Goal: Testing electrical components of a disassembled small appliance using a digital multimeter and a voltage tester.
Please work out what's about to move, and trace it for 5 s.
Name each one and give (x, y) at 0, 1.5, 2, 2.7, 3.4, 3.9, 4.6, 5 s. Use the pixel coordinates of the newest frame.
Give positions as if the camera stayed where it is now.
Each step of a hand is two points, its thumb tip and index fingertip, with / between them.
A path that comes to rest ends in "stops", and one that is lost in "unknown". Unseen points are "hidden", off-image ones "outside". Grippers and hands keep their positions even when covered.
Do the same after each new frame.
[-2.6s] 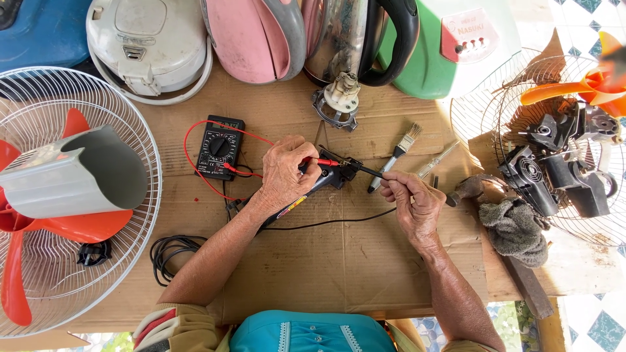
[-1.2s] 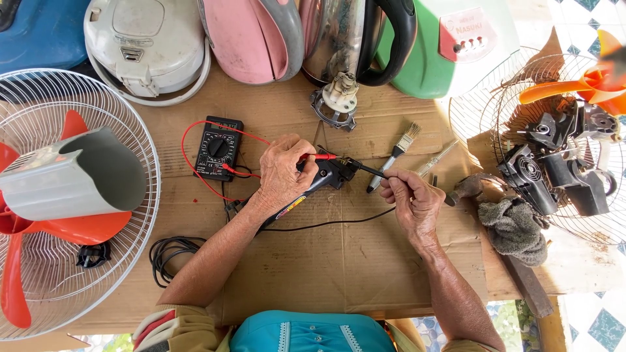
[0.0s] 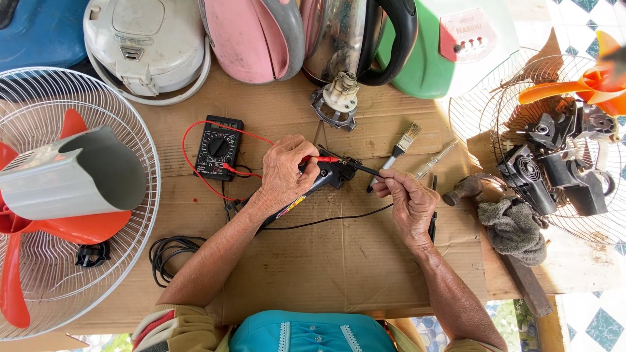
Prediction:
red multimeter probe: (322, 158) (332, 163) (292, 251) (336, 214) (358, 215) (393, 254) (329, 167) (331, 170)
black multimeter probe: (374, 172) (369, 171) (372, 169) (371, 172) hidden hidden (382, 183) (370, 170)
left hand: (314, 160)/(313, 159) (324, 169)/(321, 170) (277, 252)/(276, 255) (327, 221)/(333, 224) (342, 222)/(351, 213) (379, 254)/(389, 248) (321, 176)/(321, 172) (323, 184)/(320, 180)
right hand: (389, 177)/(384, 173) (384, 176)/(380, 173) (390, 177)/(386, 171) (389, 179)/(381, 174) (344, 245)/(350, 254) (357, 245)/(351, 251) (397, 187)/(390, 182) (390, 177)/(383, 173)

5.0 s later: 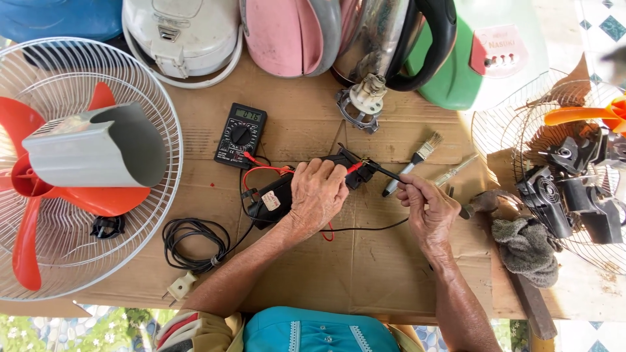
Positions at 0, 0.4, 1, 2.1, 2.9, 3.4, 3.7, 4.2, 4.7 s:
right hand: (409, 183)/(403, 178) (415, 179)/(408, 176) (398, 185)/(398, 176) stops

